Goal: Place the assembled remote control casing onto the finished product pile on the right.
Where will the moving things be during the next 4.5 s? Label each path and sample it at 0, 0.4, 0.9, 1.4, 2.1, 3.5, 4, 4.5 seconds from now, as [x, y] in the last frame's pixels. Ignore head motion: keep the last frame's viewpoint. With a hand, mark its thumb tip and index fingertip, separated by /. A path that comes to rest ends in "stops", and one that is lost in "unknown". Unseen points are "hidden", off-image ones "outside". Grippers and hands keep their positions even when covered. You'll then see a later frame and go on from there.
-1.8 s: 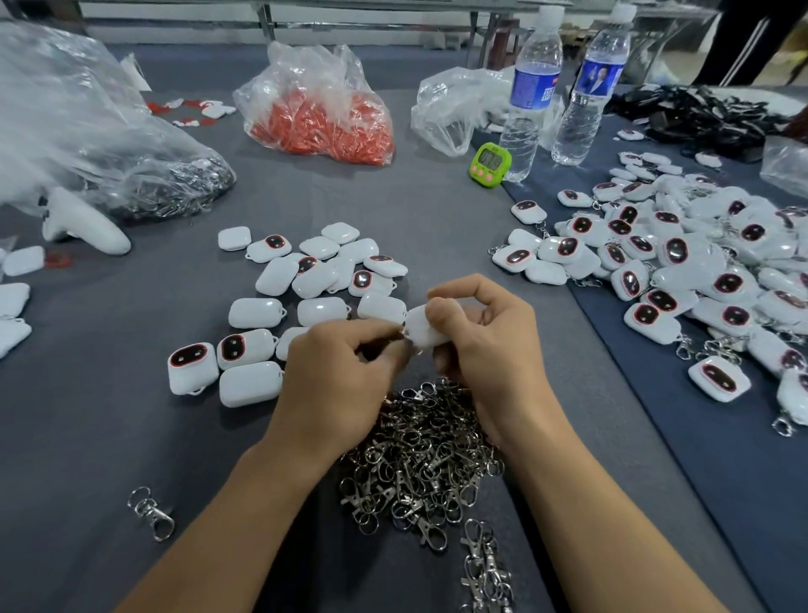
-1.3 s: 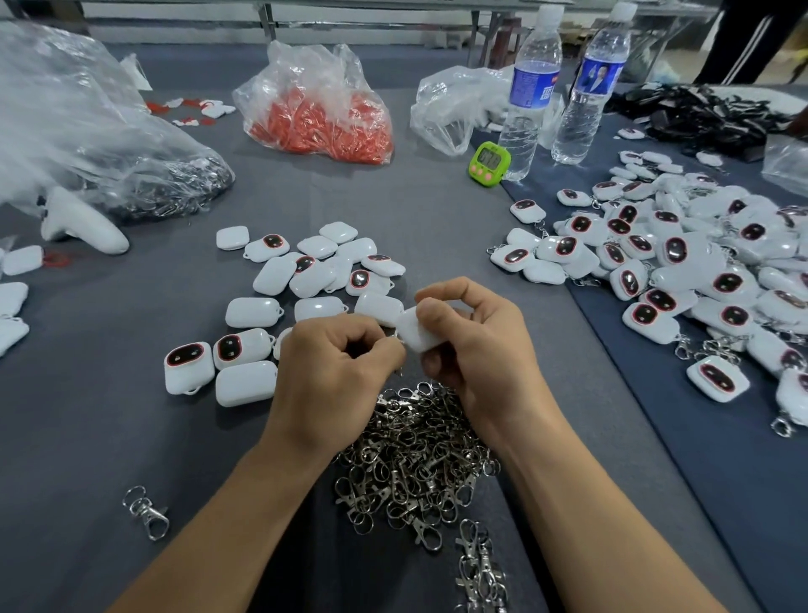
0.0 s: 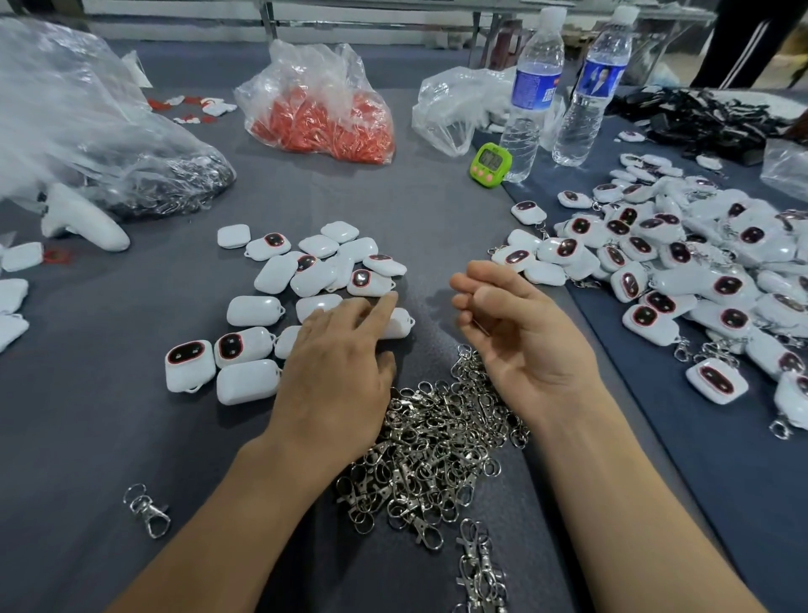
white remote control casing: [389, 322] [391, 315] [471, 299] [477, 294] [449, 332] stops
metal swivel buckle: hidden hidden hidden [429, 373] [389, 333] [400, 340] [401, 339] [397, 347]
left hand: [391, 351]/[393, 293] [394, 311]/[388, 313] [409, 335]/[400, 290] [431, 370]/[430, 358] [382, 312]/[378, 288] [397, 337]/[406, 310] [400, 329]/[400, 324] [394, 328]/[395, 317]
right hand: [469, 302]/[468, 271] [432, 332]/[423, 296] [464, 291]/[449, 289] [449, 315]/[454, 304] [403, 350]/[398, 336] [398, 326]/[401, 337] [398, 340]/[394, 326] [398, 340]/[396, 332]

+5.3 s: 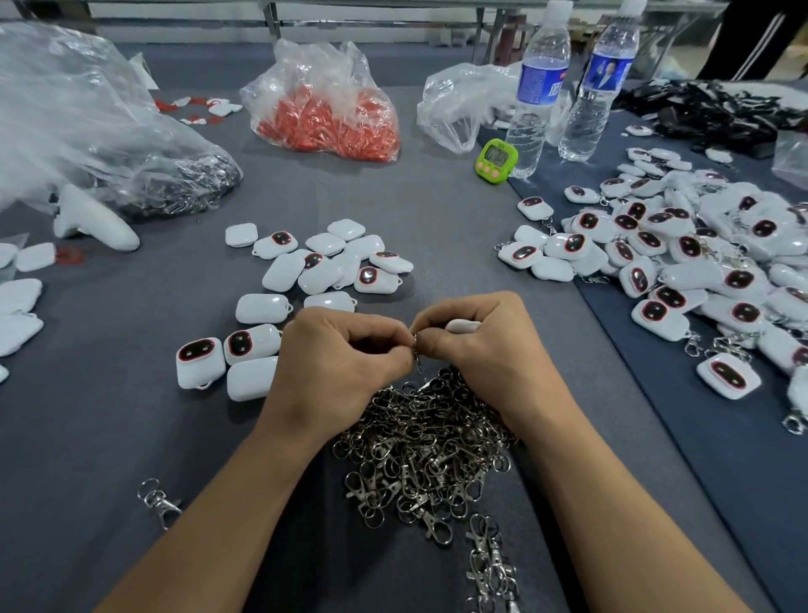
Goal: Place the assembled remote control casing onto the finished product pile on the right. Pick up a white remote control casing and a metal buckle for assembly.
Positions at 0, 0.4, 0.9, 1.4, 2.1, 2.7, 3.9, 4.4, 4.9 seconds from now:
white remote control casing: [463, 327] [459, 328] [441, 320] [423, 324] [420, 332] [422, 335] [435, 327] [439, 314] [435, 315]
metal swivel buckle: [417, 353] [405, 338] [393, 351] [396, 349] [398, 358] [398, 359] [411, 357] [419, 348] [403, 328]
left hand: [412, 351]/[419, 342] [405, 351]/[410, 346] [396, 357]/[389, 354] [398, 358]/[399, 352] [400, 360]/[409, 332] [397, 356]/[395, 358] [416, 340]/[416, 335] [416, 320]/[433, 329] [411, 328]/[418, 337]
right hand: [415, 339]/[402, 331] [408, 338]/[398, 331] [441, 339]/[423, 326] [423, 322]/[414, 301] [419, 324]/[417, 309] [426, 328]/[423, 314] [439, 321]/[438, 305] [438, 316]/[433, 296] [435, 313]/[433, 293]

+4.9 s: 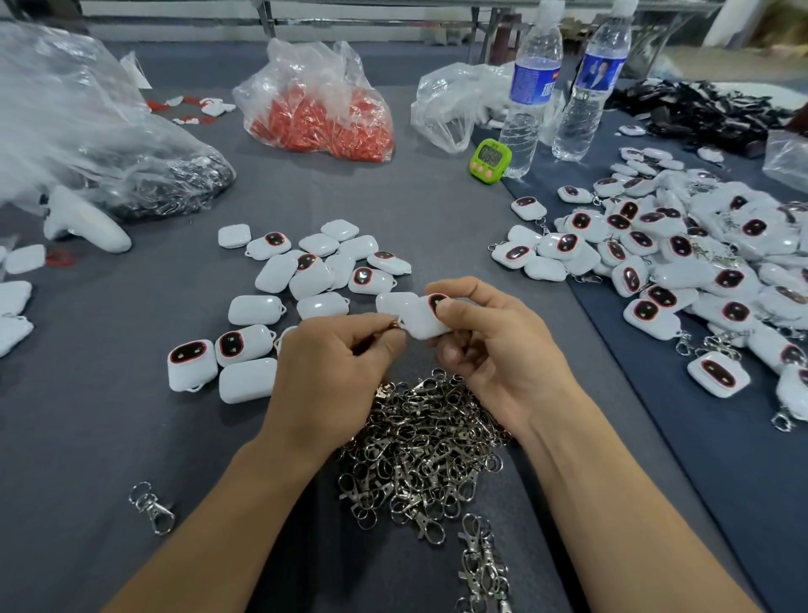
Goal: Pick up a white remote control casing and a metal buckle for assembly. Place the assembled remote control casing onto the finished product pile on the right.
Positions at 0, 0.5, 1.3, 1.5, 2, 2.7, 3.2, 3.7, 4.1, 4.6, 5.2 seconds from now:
white remote control casing: [427, 316] [425, 323] [422, 318] [410, 317] [422, 312] [434, 321] [637, 285] stops
white remote control casing: [398, 303] [398, 303] [398, 303] [398, 303] [398, 303] [398, 303] [398, 303] [415, 322] [459, 307] [454, 323] [469, 335]
metal swivel buckle: [395, 329] [403, 346] [404, 346] [403, 343] [400, 336] [393, 334] hidden hidden hidden hidden hidden
metal swivel buckle: hidden hidden hidden hidden hidden hidden hidden hidden [424, 389] [400, 342] [406, 322]
left hand: [403, 329]/[410, 338] [412, 343]/[376, 376] [408, 345]/[399, 368] [398, 352]/[396, 363] [407, 336]/[403, 360] [401, 338]/[392, 335] [392, 345]/[398, 339] [419, 354]/[414, 342] [415, 388]/[429, 380] [391, 351]/[401, 343] [391, 324]/[395, 313]
right hand: [427, 314]/[425, 294] [425, 313]/[420, 289] [427, 300]/[419, 289] [410, 305]/[404, 287] [428, 295]/[419, 285] [441, 314]/[426, 307] [419, 318]/[425, 254] [407, 316]/[403, 317] [472, 292]/[452, 295] [426, 344]/[423, 310] [422, 333]/[422, 332]

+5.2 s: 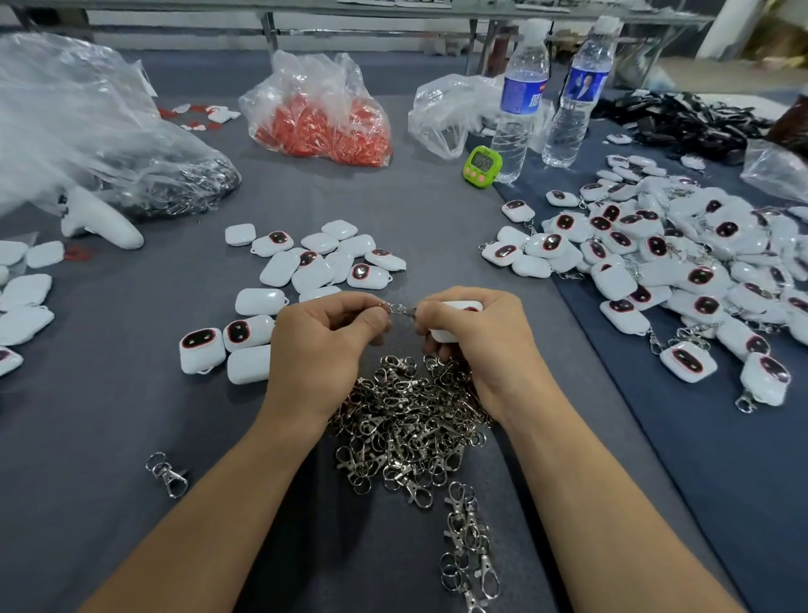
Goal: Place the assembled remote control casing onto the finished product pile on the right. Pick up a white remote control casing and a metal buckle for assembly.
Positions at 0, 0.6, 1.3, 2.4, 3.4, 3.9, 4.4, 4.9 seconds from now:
white remote control casing: [456, 320] [442, 317] [431, 322] [445, 321] [445, 305] [415, 321] stops
metal swivel buckle: [399, 310] [399, 324] [390, 334] [409, 345] [395, 347] [396, 350] stops
left hand: [386, 312]/[389, 301] [394, 314]/[402, 298] [387, 327]/[390, 310] [406, 347]/[410, 336] [388, 349]/[388, 346] stops
right hand: [414, 320]/[414, 318] [400, 322]/[397, 313] [398, 328]/[389, 320] [416, 348]/[402, 341] [436, 325]/[429, 301] [410, 323]/[407, 306] [410, 325]/[401, 308] [407, 327]/[399, 315]

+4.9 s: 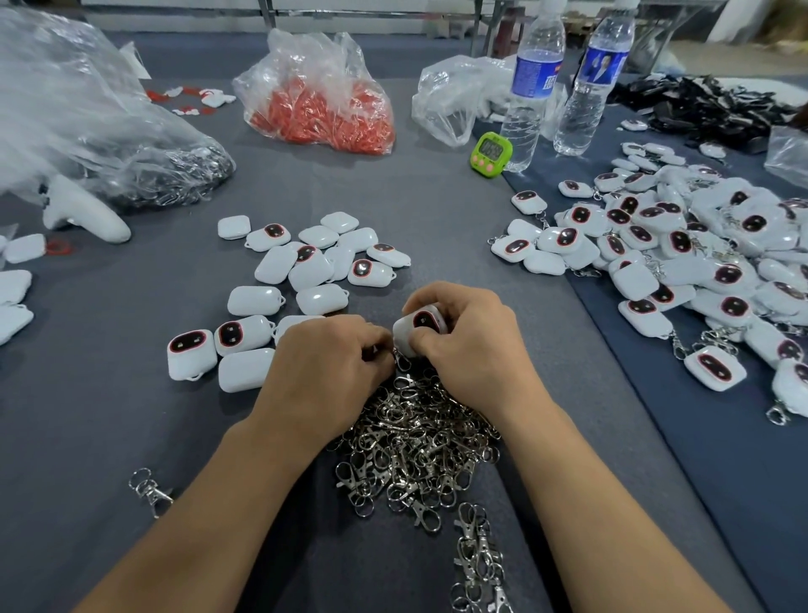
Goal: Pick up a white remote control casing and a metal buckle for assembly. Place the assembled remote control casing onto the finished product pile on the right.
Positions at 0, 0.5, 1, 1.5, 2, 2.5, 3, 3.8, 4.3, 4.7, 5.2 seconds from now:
white remote control casing: [419, 330] [423, 334] [427, 336] [432, 321] [432, 316] [436, 306] [431, 312] [428, 302] [418, 318] [428, 304] [668, 247]
metal swivel buckle: [400, 360] [401, 361] [400, 360] [399, 348] [401, 332] [400, 334] [399, 327] [394, 322] [390, 319] [387, 317] hidden
left hand: [396, 353]/[394, 350] [399, 358]/[399, 355] [400, 358]/[403, 351] [405, 335]/[405, 320] [408, 337]/[410, 331] [414, 325]/[423, 323] [408, 329]/[411, 337] [407, 324]/[416, 319] [402, 347]/[391, 369] [400, 317]/[392, 313] [383, 336]/[387, 339]
right hand: [412, 330]/[403, 317] [419, 332]/[404, 324] [418, 342]/[404, 322] [426, 327]/[412, 308] [427, 325]/[414, 305] [426, 312]/[414, 290] [421, 314]/[411, 296] [419, 303]/[408, 282] [401, 328]/[393, 301] [428, 310]/[415, 289] [519, 262]/[518, 222]

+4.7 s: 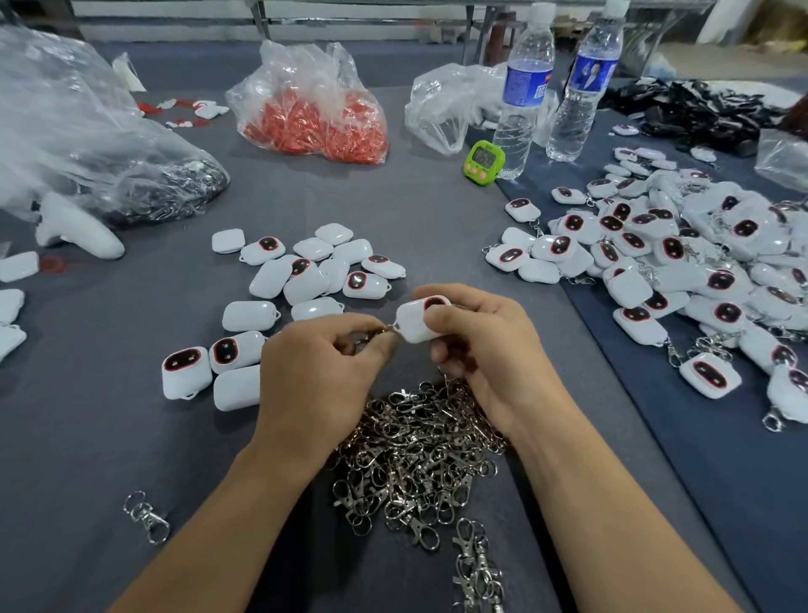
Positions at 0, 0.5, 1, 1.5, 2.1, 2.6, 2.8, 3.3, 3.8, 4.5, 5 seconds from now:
white remote control casing: [423, 319] [660, 259] stops
white remote control casing: [317, 311] [317, 311] [346, 324] [393, 304] [462, 295] [453, 316] [439, 327] [454, 323] [455, 323] [437, 334] [427, 343]
metal swivel buckle: hidden hidden hidden hidden [433, 396] [396, 344] [392, 339] [402, 340] [405, 346] [347, 374] [347, 374]
left hand: [395, 331]/[388, 327] [379, 349]/[383, 353] [348, 347]/[348, 319] [369, 309]/[389, 288] [428, 390]/[435, 383] [379, 336]/[399, 323] [389, 330]/[397, 319] [391, 334]/[403, 319] [398, 341]/[405, 325] [353, 318]/[357, 311] [336, 311]/[339, 322]
right hand: [424, 323]/[410, 303] [512, 275]/[511, 234] [471, 297]/[460, 270] [384, 326]/[371, 308] [449, 304]/[435, 303] [406, 328]/[404, 322] [394, 343]/[386, 330] [408, 332]/[402, 330] [407, 337]/[402, 335] [418, 338]/[388, 332] [425, 355]/[377, 345]

